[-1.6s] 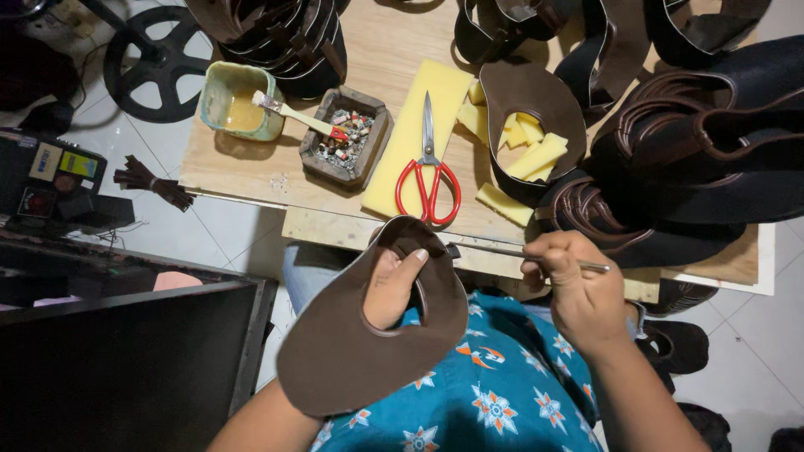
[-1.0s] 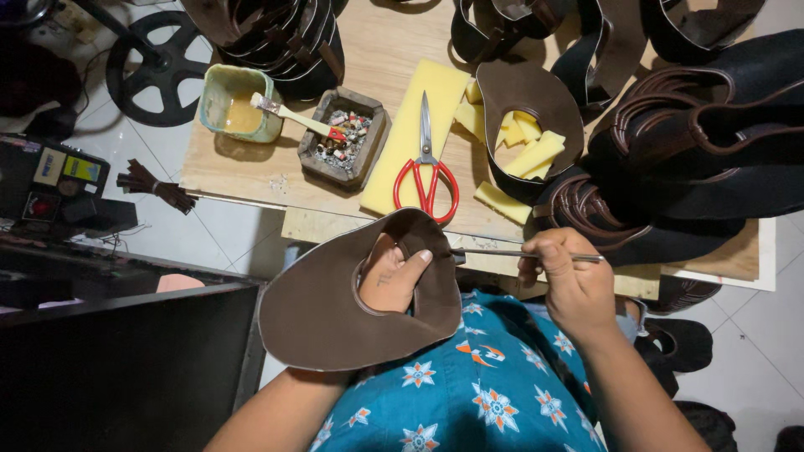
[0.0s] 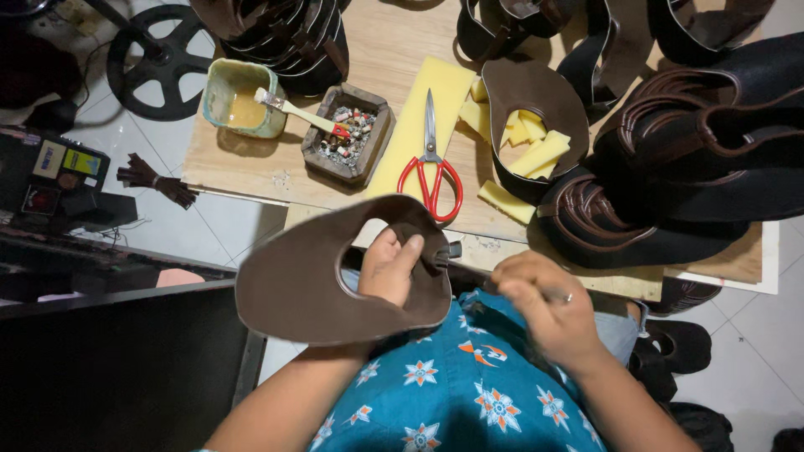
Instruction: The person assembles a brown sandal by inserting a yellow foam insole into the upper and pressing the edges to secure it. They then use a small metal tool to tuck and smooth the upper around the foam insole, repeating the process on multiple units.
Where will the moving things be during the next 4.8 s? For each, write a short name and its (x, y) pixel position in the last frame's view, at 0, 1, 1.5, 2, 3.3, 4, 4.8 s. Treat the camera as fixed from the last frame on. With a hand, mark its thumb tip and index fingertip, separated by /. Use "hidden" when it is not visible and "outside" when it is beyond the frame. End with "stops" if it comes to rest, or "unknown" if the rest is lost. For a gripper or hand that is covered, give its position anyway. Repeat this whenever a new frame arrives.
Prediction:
brown and black shoe upper: (334, 276) (334, 268) (340, 281) (340, 274) (393, 334) (469, 303) (418, 300)
thin metal tool: (509, 281) (529, 307) (518, 286) (514, 287) (471, 255) (475, 252) (480, 248)
left hand: (424, 236)/(430, 228) (424, 245)/(440, 239) (435, 254)/(452, 251) (432, 251)/(445, 244) (438, 302)/(447, 291) (434, 256)/(433, 246) (453, 277)/(465, 259)
right hand: (510, 283)/(504, 287) (528, 312)/(527, 307) (501, 286)/(501, 286) (499, 285)/(501, 287) (448, 268)/(451, 273) (467, 254)/(478, 250) (452, 261)/(451, 255)

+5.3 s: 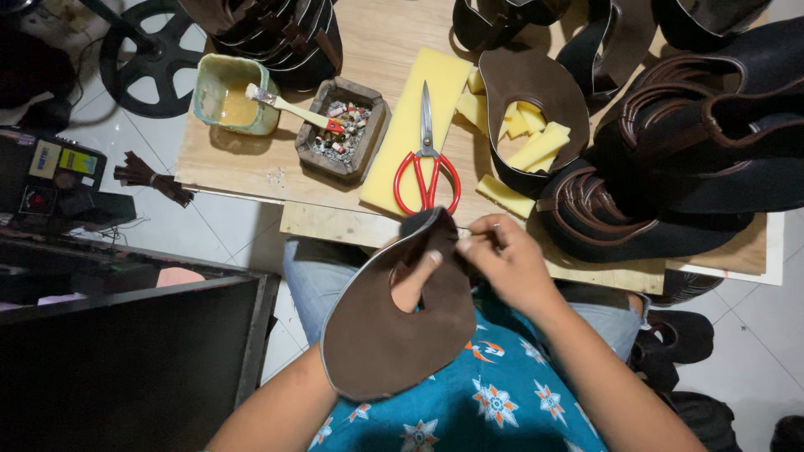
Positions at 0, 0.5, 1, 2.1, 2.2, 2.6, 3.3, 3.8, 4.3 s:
brown and black shoe upper: (397, 319) (405, 342) (324, 314) (335, 331) (340, 332) (368, 335) (385, 328) (386, 326) (449, 329)
thin metal tool: (480, 234) (479, 249) (561, 269) (494, 304) (506, 298) (536, 259) (470, 230) (471, 226) (483, 240)
left hand: (433, 263)/(447, 238) (430, 251)/(435, 252) (407, 243)/(423, 246) (410, 243)/(418, 260) (407, 240)/(412, 275) (412, 231)/(429, 238) (440, 244)/(442, 228) (444, 303)/(430, 245) (437, 255)/(424, 242)
right hand: (466, 243)/(470, 236) (447, 274)/(463, 262) (567, 261)/(536, 252) (476, 307)/(475, 295) (493, 297)/(488, 291) (557, 254)/(535, 249) (445, 247)/(446, 245) (451, 247)/(455, 238) (452, 261)/(465, 255)

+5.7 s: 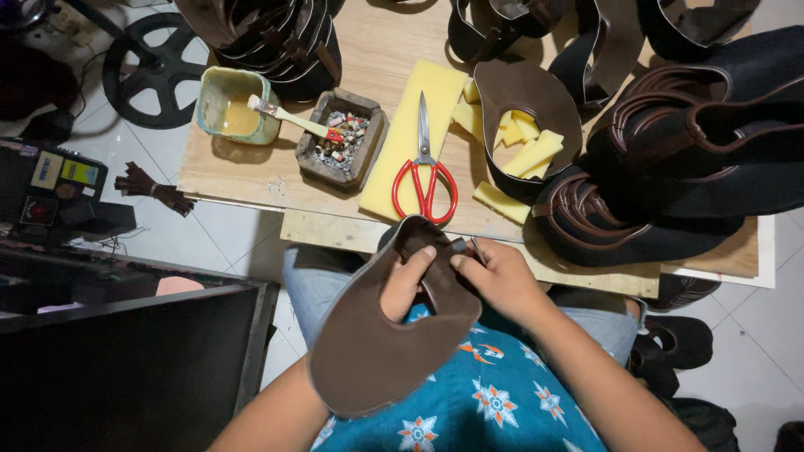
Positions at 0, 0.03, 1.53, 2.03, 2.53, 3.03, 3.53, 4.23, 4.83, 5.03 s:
brown and black shoe upper: (392, 329) (402, 337) (415, 339) (434, 339) (455, 331) (458, 335) (461, 338) (412, 302) (432, 265) (488, 171)
thin metal tool: (475, 250) (474, 249) (476, 262) (483, 250) (472, 257) (476, 259) (467, 275) (479, 259) (498, 244) hidden
left hand: (433, 295)/(441, 273) (431, 298)/(442, 281) (433, 255)/(438, 253) (438, 252)/(435, 260) (439, 267)/(437, 257) (437, 264)/(430, 241) (437, 265)/(431, 244) (438, 257)/(436, 235) (410, 244)/(420, 225) (456, 265)/(452, 219)
right hand: (452, 263)/(458, 256) (453, 263)/(462, 251) (454, 273)/(459, 264) (449, 264)/(461, 265) (447, 268)/(468, 274) (446, 280)/(463, 264) (457, 283)/(460, 270) (459, 263)/(462, 249) (473, 239)/(476, 242) (500, 204)/(511, 187)

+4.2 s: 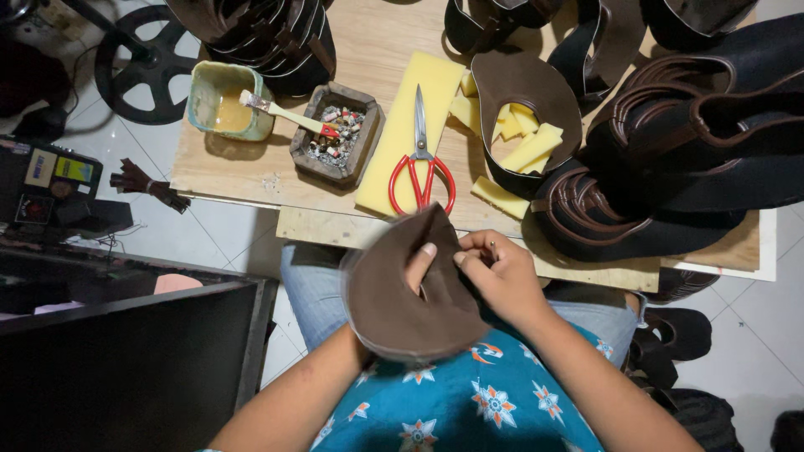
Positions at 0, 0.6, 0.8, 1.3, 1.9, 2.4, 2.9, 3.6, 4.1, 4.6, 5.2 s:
brown and black shoe upper: (410, 299) (430, 261) (485, 166) (519, 141) (519, 116) (419, 203) (531, 178) (494, 176) (434, 160) (522, 262) (495, 223)
thin metal tool: (477, 255) (496, 240) hidden hidden hidden (498, 206) (524, 208) (577, 214) (541, 251) (519, 365) (583, 300)
left hand: (436, 254)/(433, 232) (407, 240)/(418, 220) (453, 262)/(449, 215) (427, 174)/(435, 163) (451, 191)/(460, 188) (410, 181)/(410, 179) (431, 208)/(436, 193) (465, 254)/(473, 212) (427, 222)/(445, 188) (452, 298)/(498, 282) (463, 306)/(466, 303)
right hand: (457, 259)/(460, 245) (471, 234)/(474, 237) (498, 200)/(509, 182) (490, 167)/(484, 167) (482, 170)/(481, 153) (479, 219)/(464, 185) (491, 188)/(477, 194) (510, 229)/(515, 194) (486, 270)/(478, 244) (474, 384)/(475, 359) (514, 321)/(502, 300)

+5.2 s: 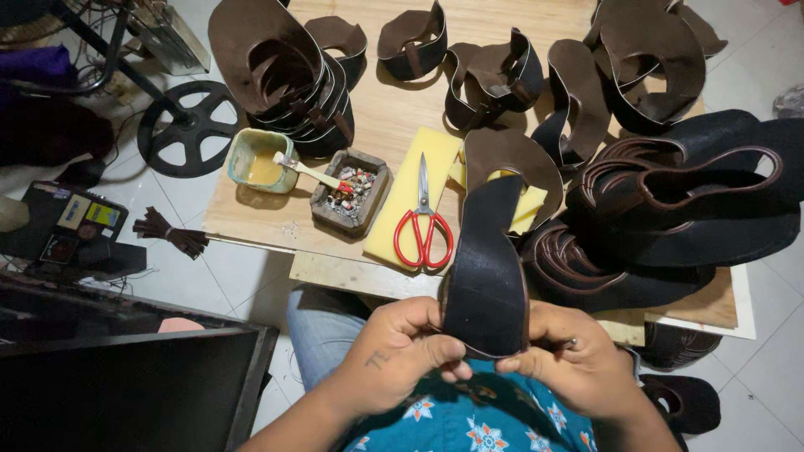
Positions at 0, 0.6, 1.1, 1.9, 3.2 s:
brown and black shoe upper: (487, 270) (472, 246) (443, 272) (427, 280) (361, 99)
thin metal tool: (569, 344) (517, 344) (597, 289) (498, 291) (486, 298)
left hand: (458, 344)/(462, 342) (438, 333)/(453, 311) (362, 334)/(378, 326) (348, 321)/(358, 309) (367, 217)/(373, 200)
right hand: (506, 363)/(496, 343) (481, 353)/(480, 300) (553, 272)/(550, 255) (487, 302)/(493, 285) (473, 311)/(484, 303)

